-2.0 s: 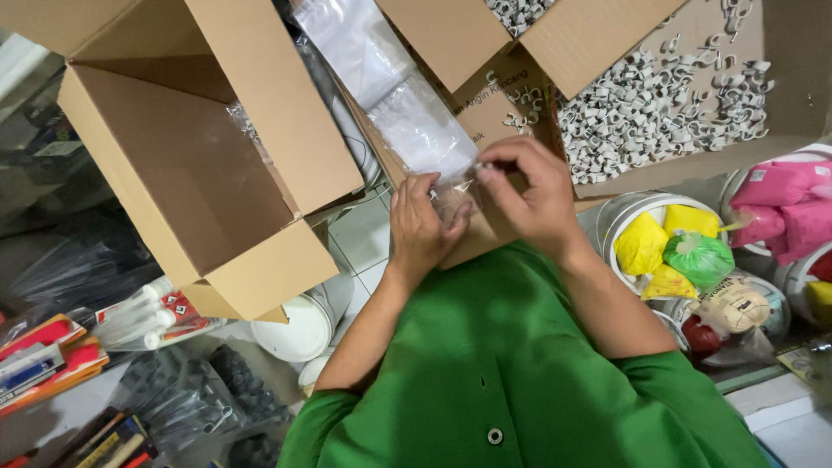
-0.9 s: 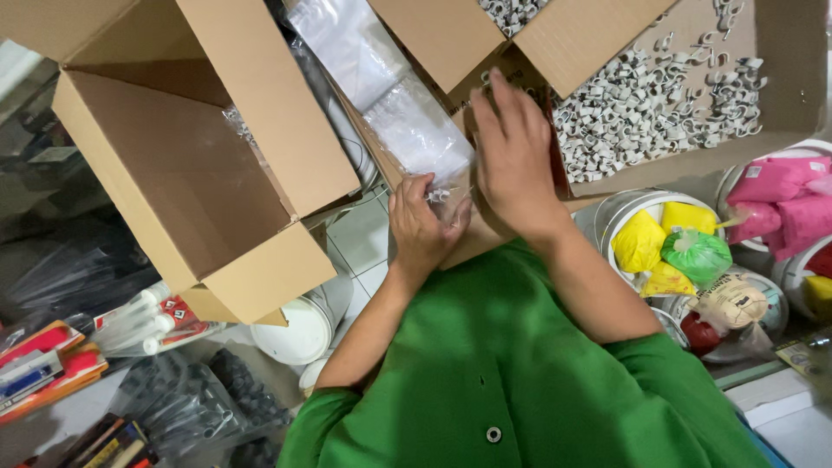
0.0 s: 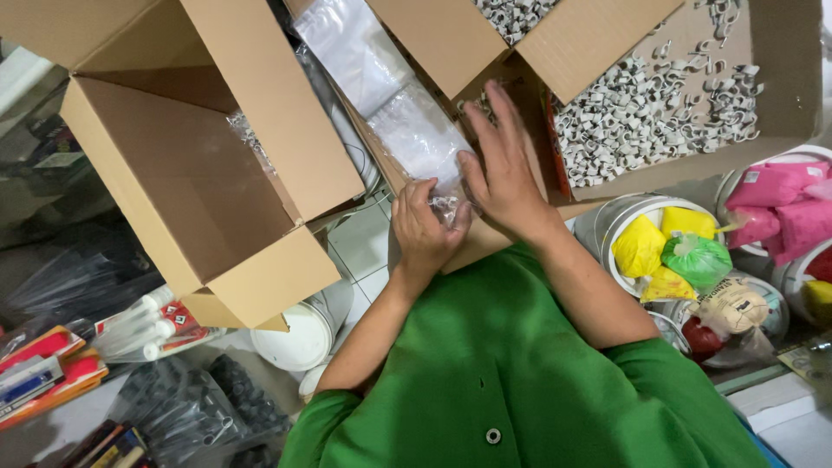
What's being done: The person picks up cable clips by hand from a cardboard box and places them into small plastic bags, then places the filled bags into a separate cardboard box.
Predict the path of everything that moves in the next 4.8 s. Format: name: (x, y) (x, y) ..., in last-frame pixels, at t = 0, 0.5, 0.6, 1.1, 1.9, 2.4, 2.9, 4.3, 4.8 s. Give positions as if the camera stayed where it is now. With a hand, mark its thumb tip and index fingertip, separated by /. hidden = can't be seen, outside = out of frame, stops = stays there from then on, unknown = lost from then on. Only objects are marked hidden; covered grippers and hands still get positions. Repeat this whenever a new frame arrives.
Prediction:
pinch of white cable clips: hidden (478, 135) (478, 135) (480, 140) (482, 157) (452, 199) hidden hidden hidden
pinch of white cable clips: hidden hidden hidden hidden (472, 133) (472, 133) (469, 130) (450, 203) hidden
right hand: (464, 154)/(471, 105) (501, 152)/(496, 105) (503, 161)/(498, 123) (487, 145)/(488, 133) (482, 162)/(490, 154) (462, 203)/(461, 193) (472, 151)/(461, 119) (464, 211)/(455, 195) (479, 145)/(486, 101)

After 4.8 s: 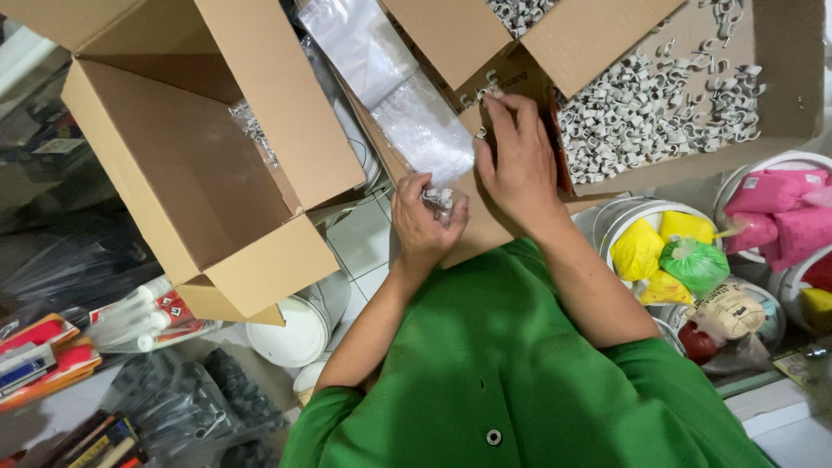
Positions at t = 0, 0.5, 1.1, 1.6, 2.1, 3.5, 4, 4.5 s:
pinch of white cable clips: (489, 95) (478, 129) (483, 128) (461, 180) (460, 189) hidden hidden hidden
pinch of white cable clips: hidden hidden (476, 95) (476, 95) (476, 95) (475, 113) (475, 140) (449, 196)
right hand: (481, 144)/(490, 100) (480, 137)/(477, 119) (481, 135)/(485, 128) (469, 184)/(469, 173) (474, 186)/(462, 175) (481, 137)/(470, 116) (478, 146)/(482, 133) (458, 201)/(451, 186)

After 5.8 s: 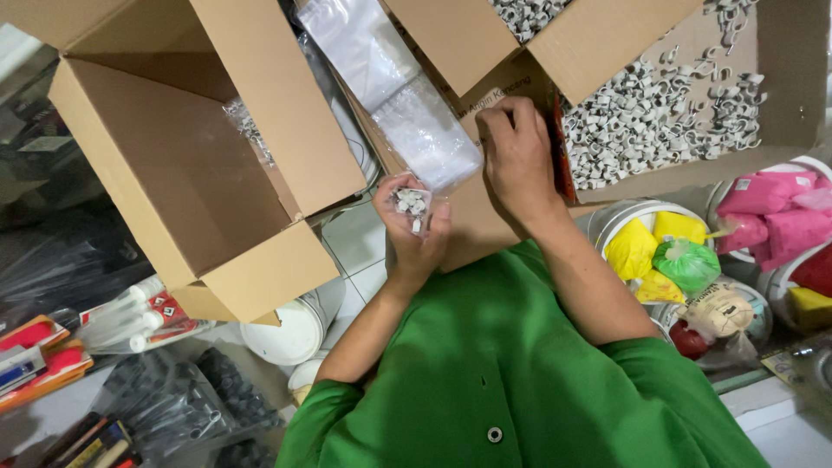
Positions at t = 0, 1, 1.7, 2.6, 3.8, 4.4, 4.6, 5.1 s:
small clear plastic bag: (412, 204) (399, 173) (391, 159) (400, 182) (431, 203) (412, 201) (414, 201) (421, 192)
handful of white cable clips: hidden hidden (468, 18) (480, 23) (470, 112) (467, 117) stops
left hand: (443, 209)/(403, 179) (436, 169)/(388, 132) (427, 162)/(379, 120) (435, 187)/(395, 148) (454, 200)/(428, 173) (432, 196)/(398, 176) (438, 196)/(405, 174) (440, 190)/(405, 165)
right hand: (491, 132)/(482, 115) (514, 84)/(505, 32) (460, 43)/(440, 30) (483, 66)/(470, 22) (445, 135)/(438, 111) (446, 130)/(444, 119) (446, 132)/(444, 119) (454, 153)/(452, 146)

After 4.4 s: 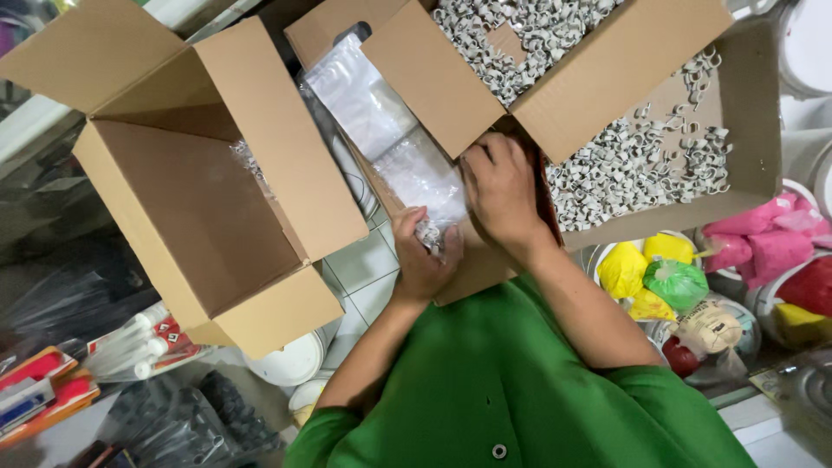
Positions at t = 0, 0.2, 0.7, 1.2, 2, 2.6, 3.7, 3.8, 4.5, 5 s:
small clear plastic bag: (433, 235) (434, 234) (440, 224) (442, 226) (440, 229) (436, 227) (454, 226) (457, 223) (471, 201) (479, 209)
left hand: (452, 228)/(418, 211) (457, 228)/(425, 209) (459, 222)/(425, 199) (463, 223)/(427, 199) (460, 224)/(425, 202) (458, 224)/(420, 203) (475, 254)/(427, 198) (468, 244)/(437, 189) (447, 215)/(449, 207) (459, 227)/(463, 198)
right hand: (466, 164)/(465, 154) (466, 166)/(465, 154) (477, 190)/(476, 183) (464, 228)/(456, 215) (475, 173)/(468, 151) (459, 164)/(450, 144) (491, 221)/(491, 217) (497, 218)/(495, 215) (505, 211)/(504, 203) (501, 211)/(495, 197)

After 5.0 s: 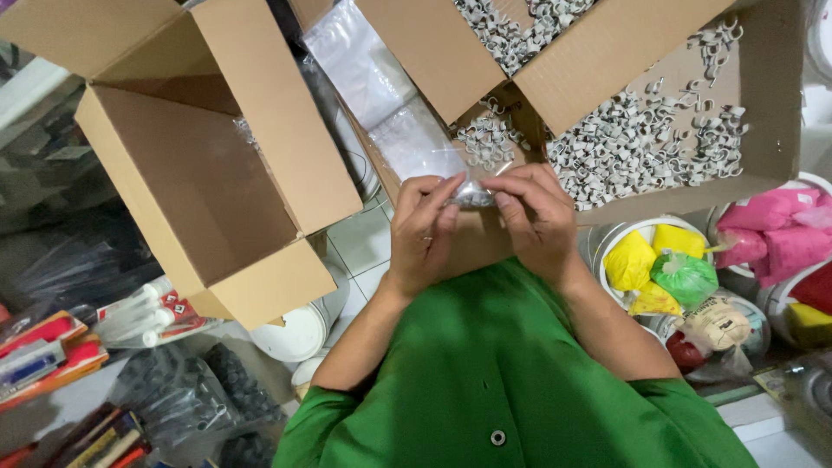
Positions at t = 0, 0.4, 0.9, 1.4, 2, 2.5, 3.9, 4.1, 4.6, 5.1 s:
small clear plastic bag: (473, 191) (462, 205) (400, 256) (285, 258) (205, 160) (196, 140) (287, 117) (276, 118) (264, 126) (264, 126)
left hand: (451, 208)/(457, 178) (434, 216)/(435, 201) (375, 262)/(366, 259) (262, 290)/(227, 267) (138, 224)/(89, 187) (149, 195)/(117, 156) (156, 192)/(141, 160) (156, 192)/(140, 160) (153, 197)/(129, 165) (183, 320)/(145, 294)
right hand: (496, 195)/(489, 180) (484, 207)/(480, 185) (420, 243)/(420, 221) (317, 264)/(318, 216) (212, 168)/(222, 135) (211, 142)/(215, 116) (279, 117)/(295, 111) (279, 98)/(286, 89) (180, 238)/(196, 209) (330, 265)/(323, 228)

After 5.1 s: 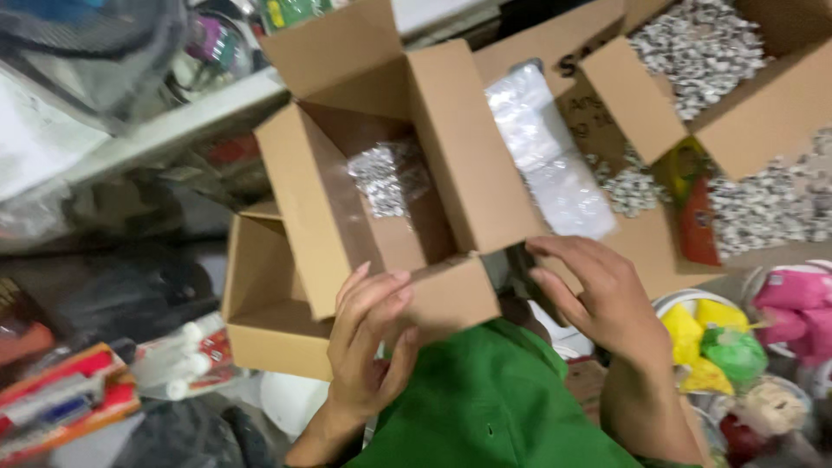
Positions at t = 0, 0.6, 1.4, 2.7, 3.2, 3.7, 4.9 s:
small clear plastic bag: hidden (575, 202) (574, 192) (590, 197) (594, 200) (593, 201) (655, 250)
left hand: (410, 324)/(405, 291) (595, 285)/(602, 253) (569, 251)/(576, 220) (572, 221)/(572, 216) (572, 222)/(574, 214) (579, 245)/(582, 208) (610, 264)/(609, 257)
right hand: (537, 275)/(536, 242) (608, 279)/(611, 244) (604, 242)/(608, 221) (592, 247)/(592, 231) (596, 244)/(607, 240) (602, 242)/(607, 234) (670, 235)/(668, 228)

